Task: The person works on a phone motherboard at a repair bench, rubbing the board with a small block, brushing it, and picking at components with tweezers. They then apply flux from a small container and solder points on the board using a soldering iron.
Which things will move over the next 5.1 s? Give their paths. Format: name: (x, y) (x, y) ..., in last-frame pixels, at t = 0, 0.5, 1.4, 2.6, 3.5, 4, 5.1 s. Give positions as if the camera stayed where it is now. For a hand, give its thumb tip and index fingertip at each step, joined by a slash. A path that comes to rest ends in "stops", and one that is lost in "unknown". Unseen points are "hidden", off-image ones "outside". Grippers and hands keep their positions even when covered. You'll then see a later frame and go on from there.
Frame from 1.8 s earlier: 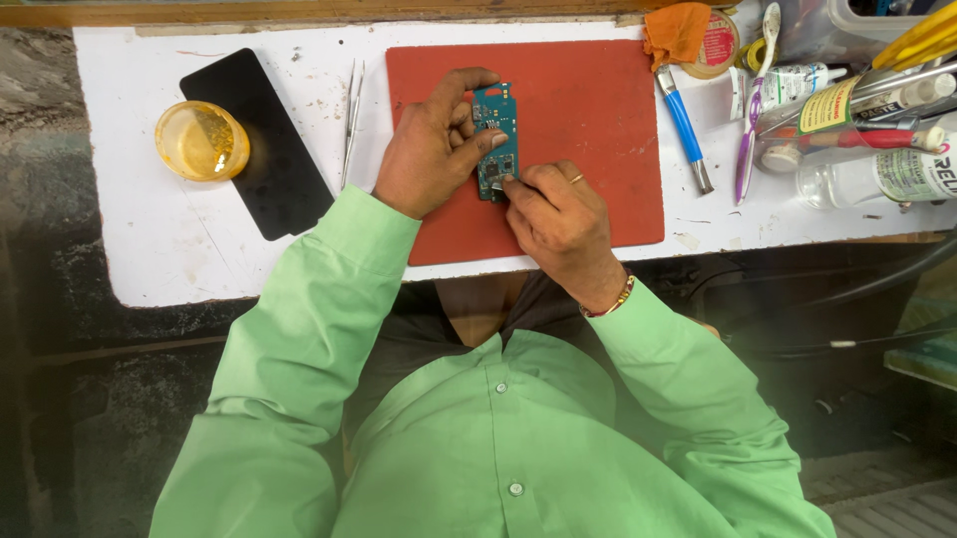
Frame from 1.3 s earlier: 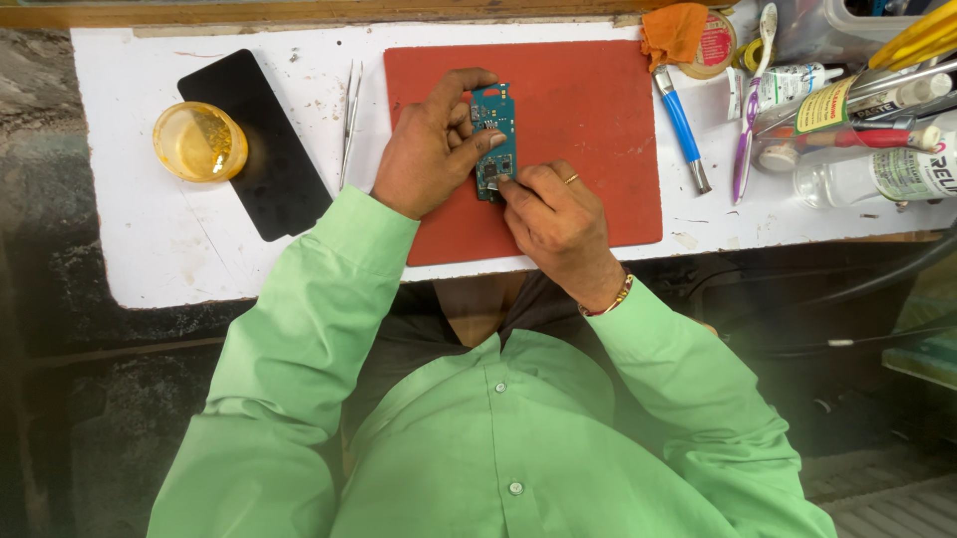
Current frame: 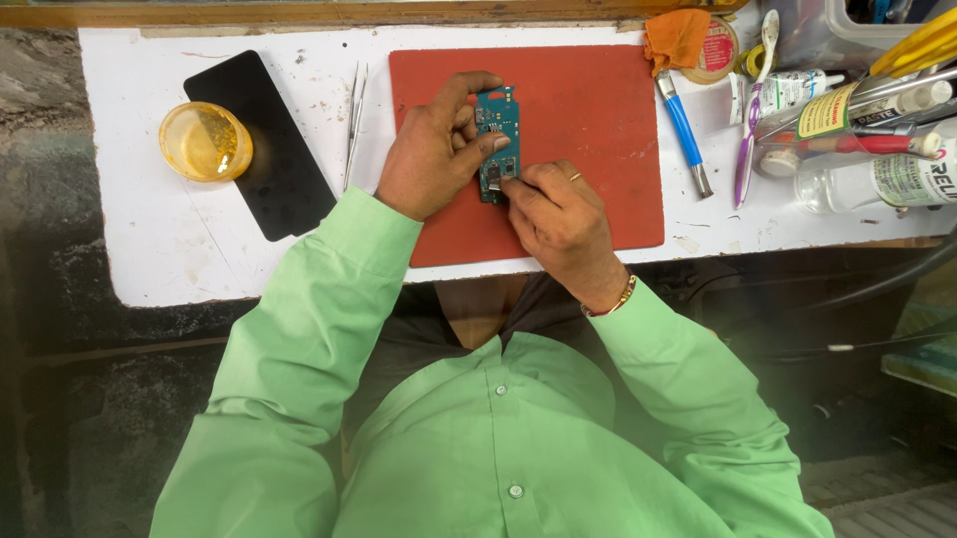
teal phone motherboard: (498, 145) (498, 144) (498, 145) (479, 137) (503, 142) stops
small flat silver metal piece: (501, 185) (499, 187) (503, 188) (523, 150) (511, 184) stops
left hand: (503, 143)/(496, 84) (502, 141)/(497, 83) (504, 141)/(497, 79) (489, 106)/(488, 113) (502, 145)/(502, 75) stops
right hand: (513, 188)/(506, 184) (512, 195)/(505, 186) (518, 197)/(513, 183) (529, 158)/(527, 151) (521, 187)/(514, 180) (515, 182)/(512, 183) (522, 191)/(515, 187)

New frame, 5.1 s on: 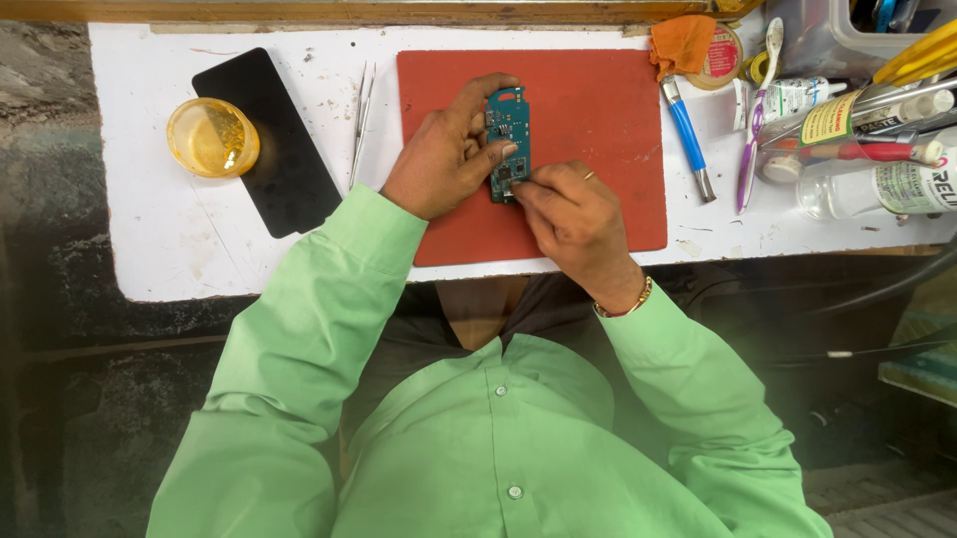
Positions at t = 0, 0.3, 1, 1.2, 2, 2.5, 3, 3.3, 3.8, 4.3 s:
teal phone motherboard: (508, 145) (489, 138) (493, 140) (491, 140) (470, 165) (493, 161) (492, 182) (488, 188) stops
small flat silver metal piece: (513, 191) (538, 177) (514, 178) (512, 170) (549, 172) (534, 158) (506, 159) (497, 161) stops
left hand: (509, 151)/(511, 83) (494, 138)/(473, 74) (494, 140)/(497, 74) (495, 140)/(496, 73) (466, 171)/(427, 161) (494, 178)/(478, 129) (460, 139)/(501, 120) (453, 151)/(497, 127) stops
right hand: (525, 193)/(519, 189) (543, 185)/(540, 170) (528, 183)/(517, 172) (529, 176)/(516, 166) (552, 179)/(554, 167) (537, 169)/(541, 157) (513, 167)/(517, 154) (505, 170)/(509, 158) stops

